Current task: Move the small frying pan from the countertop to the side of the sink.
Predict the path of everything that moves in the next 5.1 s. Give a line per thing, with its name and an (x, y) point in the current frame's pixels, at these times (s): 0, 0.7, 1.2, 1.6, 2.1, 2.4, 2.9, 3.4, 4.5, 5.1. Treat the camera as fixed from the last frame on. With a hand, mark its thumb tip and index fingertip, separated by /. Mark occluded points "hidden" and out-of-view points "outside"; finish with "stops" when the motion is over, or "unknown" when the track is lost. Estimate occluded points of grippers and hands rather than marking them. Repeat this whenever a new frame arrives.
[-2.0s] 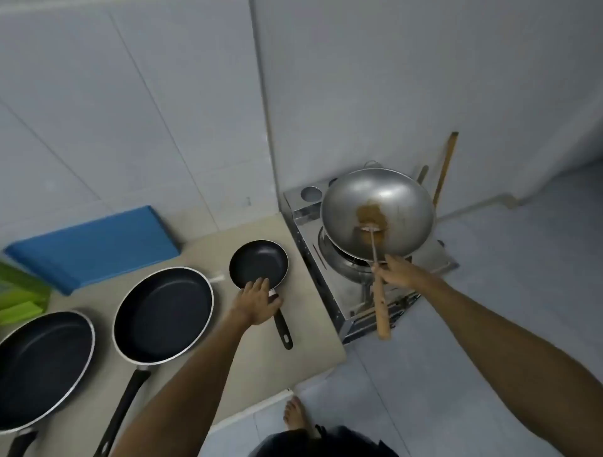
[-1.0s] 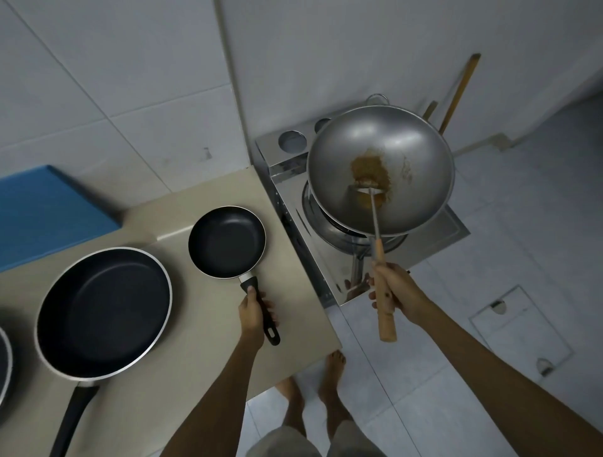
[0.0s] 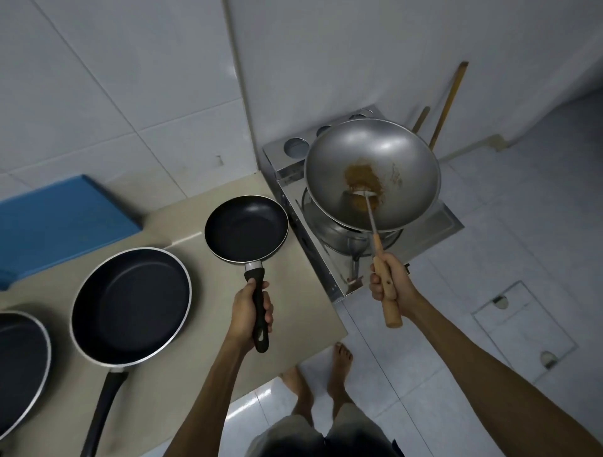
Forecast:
small black frying pan: (247, 230) (116, 344) outside outside outside outside hidden hidden hidden hidden
steel wok with spatula: (372, 175) (313, 219) (150, 353) outside outside outside outside hidden hidden hidden
left hand: (253, 281)/(269, 288) (147, 418)/(175, 414) outside outside outside outside unknown
right hand: (378, 256)/(375, 272) (341, 329)/(348, 345) outside outside outside outside outside unknown

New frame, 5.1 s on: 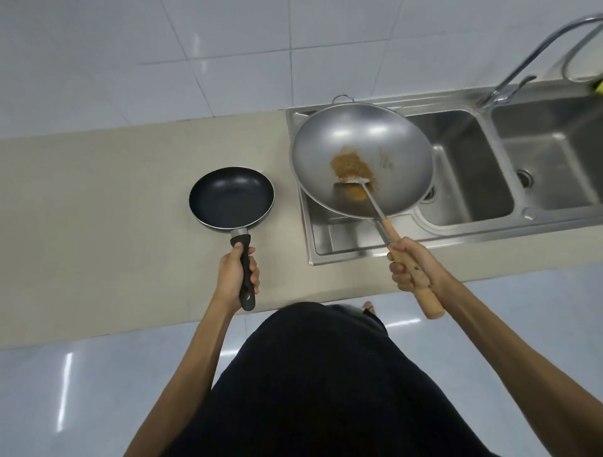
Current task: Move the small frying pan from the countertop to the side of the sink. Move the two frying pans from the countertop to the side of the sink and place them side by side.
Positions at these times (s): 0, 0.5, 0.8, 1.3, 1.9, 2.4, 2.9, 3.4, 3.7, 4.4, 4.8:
small black frying pan: (232, 199) (231, 177) (229, 173) (230, 173) (229, 176) (230, 176) (230, 178) (230, 178) (230, 178) hidden hidden
steel wok with spatula: (362, 161) (359, 149) (359, 146) (361, 147) (362, 147) (362, 147) (358, 150) (358, 150) (358, 150) (358, 150) hidden
left hand: (241, 245)/(255, 253) (235, 222)/(249, 231) (233, 217)/(247, 226) (234, 218)/(248, 227) (236, 226)/(247, 233) (238, 234)/(239, 244) (243, 228)/(221, 214) (334, 210)/(311, 185) (474, 224)/(449, 192) outside outside
right hand: (390, 248)/(398, 260) (374, 241)/(377, 253) (368, 245)/(365, 256) (363, 246)/(358, 257) (360, 243)/(357, 255) (356, 255)/(366, 254) (366, 231)/(392, 232) (448, 224)/(461, 229) (595, 253)/(597, 255) outside outside

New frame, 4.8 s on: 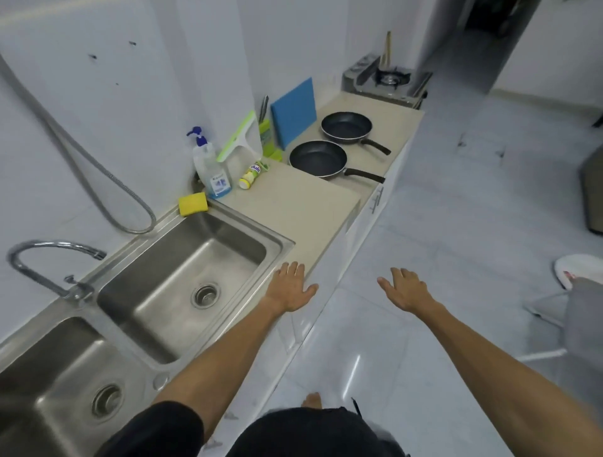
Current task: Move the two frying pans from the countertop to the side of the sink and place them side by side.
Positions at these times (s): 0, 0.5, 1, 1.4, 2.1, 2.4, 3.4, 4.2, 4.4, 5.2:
large black frying pan: (318, 159) (318, 159) (318, 159) (318, 159) (318, 159) (318, 159) (320, 146) (311, 151) (301, 177) (210, 380)
large black frying pan: (346, 126) (346, 126) (346, 126) (346, 126) (346, 126) (347, 124) (349, 119) (341, 118) (325, 135) (207, 245)
left hand: (315, 283)/(299, 265) (370, 212)/(352, 201) (386, 180)/(366, 177) (375, 166)/(354, 166) (365, 164)/(361, 173) (366, 167)/(367, 173) (358, 145)/(365, 145) (371, 150)/(378, 148) (371, 175)/(378, 173) (326, 336)/(331, 324)
right hand: (381, 279)/(395, 271) (422, 208)/(430, 203) (422, 168)/(424, 165) (393, 155)/(392, 152) (380, 135)/(383, 141) (373, 138)/(374, 146) (374, 125)/(380, 130) (385, 120)/(392, 122) (379, 136)/(388, 139) (297, 232)/(313, 235)

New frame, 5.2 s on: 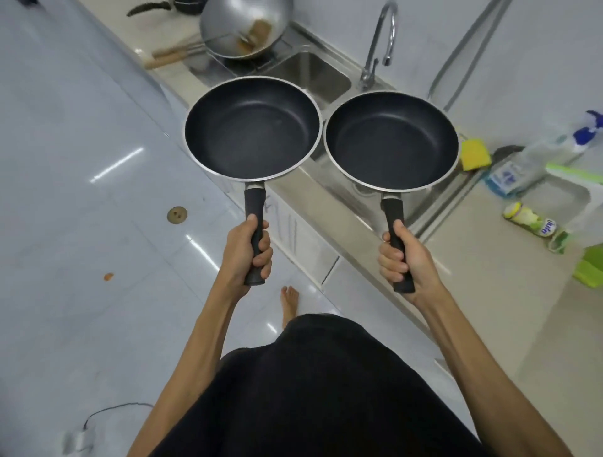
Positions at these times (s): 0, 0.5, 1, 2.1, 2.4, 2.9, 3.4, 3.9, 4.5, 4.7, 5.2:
large black frying pan: (253, 129) (142, 74) (17, 11) outside outside outside outside outside outside outside outside
large black frying pan: (392, 141) (275, 66) outside outside outside outside outside outside outside outside outside
left hand: (253, 217)/(266, 229) (155, 136)/(172, 144) (23, 63)/(41, 72) outside outside outside outside outside outside outside outside
right hand: (392, 224)/(385, 241) (288, 118)/(284, 131) (161, 41)/(154, 52) outside outside outside outside outside outside outside outside

